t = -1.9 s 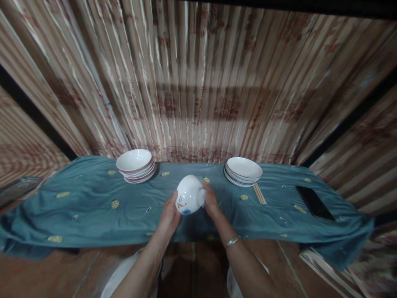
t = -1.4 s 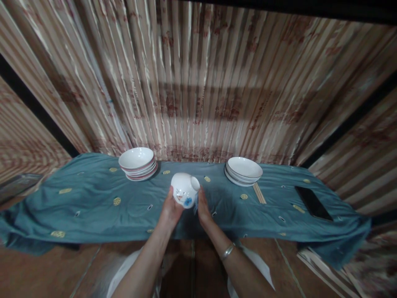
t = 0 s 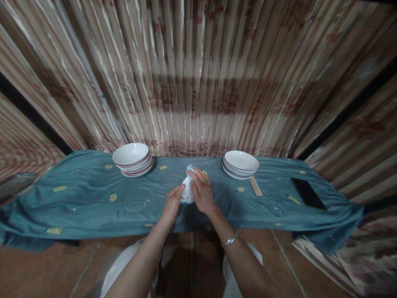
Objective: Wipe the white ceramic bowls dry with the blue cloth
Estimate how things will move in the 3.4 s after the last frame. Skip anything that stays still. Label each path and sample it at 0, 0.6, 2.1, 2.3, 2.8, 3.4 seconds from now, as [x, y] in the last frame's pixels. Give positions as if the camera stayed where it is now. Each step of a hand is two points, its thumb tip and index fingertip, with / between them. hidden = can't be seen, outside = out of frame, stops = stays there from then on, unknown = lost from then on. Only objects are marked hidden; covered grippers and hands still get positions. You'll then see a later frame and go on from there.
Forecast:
white bowl with blue flower: [189, 188] [192, 184] [192, 190] [196, 191] [227, 194] [249, 194]
light blue cloth: [190, 171] hidden [205, 201] [213, 199] hidden hidden
left hand: [187, 185]/[189, 187] [183, 180]/[187, 182] [195, 196]/[198, 201] [201, 201]/[204, 203] [215, 204]/[209, 188] [239, 211]/[236, 195]

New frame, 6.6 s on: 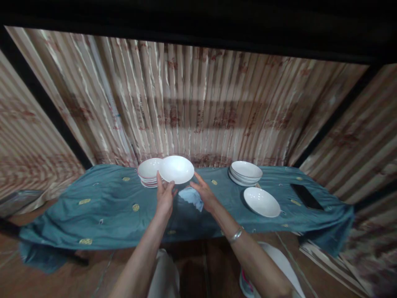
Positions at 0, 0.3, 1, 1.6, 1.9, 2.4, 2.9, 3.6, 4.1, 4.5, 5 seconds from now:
white bowl with red flower: [176, 171] [205, 189] [213, 196] [215, 195] [216, 196] stops
light blue cloth: [191, 197] [191, 197] [215, 198] [210, 199] [208, 190] [217, 198] [212, 197] [218, 192] [218, 192] [209, 187] [215, 209]
left hand: [174, 181]/[157, 172] [201, 196]/[190, 184] [208, 199]/[201, 189] [208, 197]/[202, 188] [210, 199]/[203, 189] [211, 198]/[204, 188] [211, 199]/[205, 189] [212, 201]/[205, 190] stops
right hand: [189, 182]/[191, 171] [221, 205]/[217, 198] [218, 200]/[212, 194] [209, 198]/[203, 193] [210, 192]/[205, 187] [220, 205]/[213, 204] [213, 197]/[208, 191] [222, 191]/[220, 190] [221, 191]/[219, 190] [211, 193]/[206, 186] [216, 208]/[212, 210]

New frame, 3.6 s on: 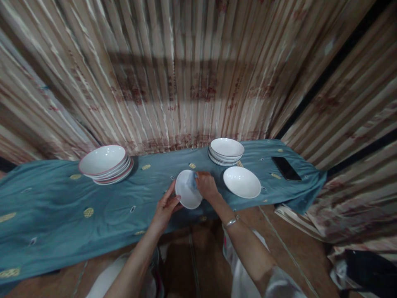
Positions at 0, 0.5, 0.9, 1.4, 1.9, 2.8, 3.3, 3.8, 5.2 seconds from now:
light blue cloth: [192, 180] [192, 180] [178, 177] [185, 203] [192, 179] [196, 190] [190, 170] [198, 179] [190, 186]
right hand: [197, 178]/[196, 177] [196, 178]/[195, 176] [181, 184]/[175, 176] [188, 201]/[183, 204] [192, 191]/[185, 187] [201, 194]/[197, 198] [194, 179]/[187, 174] [203, 187]/[196, 187] [195, 193]/[187, 192]

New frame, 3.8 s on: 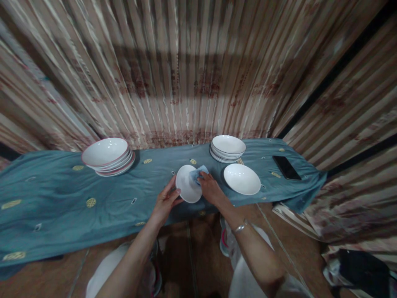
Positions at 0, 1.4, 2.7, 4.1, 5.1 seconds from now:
light blue cloth: [198, 174] [190, 181] [192, 172] [187, 193] [187, 192]
right hand: [203, 182]/[196, 182] [195, 188]/[187, 187] [196, 171]/[193, 171] [195, 199]/[189, 201] [195, 197]/[188, 199]

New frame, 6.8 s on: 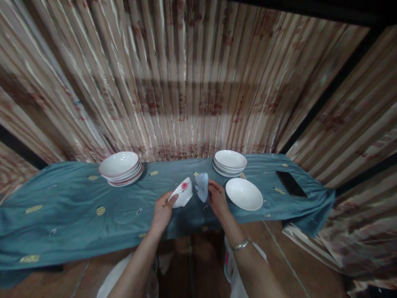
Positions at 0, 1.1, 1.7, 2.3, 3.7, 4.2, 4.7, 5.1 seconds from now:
white bowl with red flower: [182, 193] [182, 196] [183, 200] [174, 188] [188, 196] [178, 192] [172, 189] [173, 189]
light blue cloth: [202, 186] [194, 181] [185, 179] [185, 195] [198, 178] [190, 192] [180, 209] [178, 209]
left hand: [180, 194]/[179, 193] [172, 191]/[177, 192] [176, 195]/[180, 196] [162, 186]/[171, 178] [176, 192]/[182, 189] [165, 189]/[169, 183] [160, 188]/[166, 181] [162, 188]/[169, 181]
right hand: [207, 185]/[202, 181] [196, 183]/[191, 179] [189, 186]/[184, 177] [179, 203]/[187, 189] [201, 181]/[195, 176] unknown

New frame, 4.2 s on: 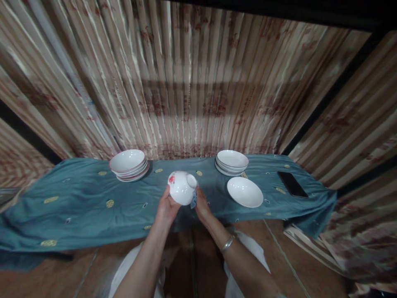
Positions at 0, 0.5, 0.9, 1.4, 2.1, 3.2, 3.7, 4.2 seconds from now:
white bowl with red flower: [182, 188] [176, 184] [177, 185] [184, 189] [187, 196] [185, 185] [190, 193] [182, 190]
light blue cloth: [193, 188] [184, 204] [182, 203] [182, 184] [185, 181] [196, 199] [209, 191] hidden
left hand: [170, 185]/[173, 179] [165, 183]/[171, 177] [167, 183]/[173, 177] [177, 186]/[181, 185] [187, 192]/[188, 192] [172, 183]/[177, 176] [175, 186]/[181, 183] [174, 185]/[174, 178]

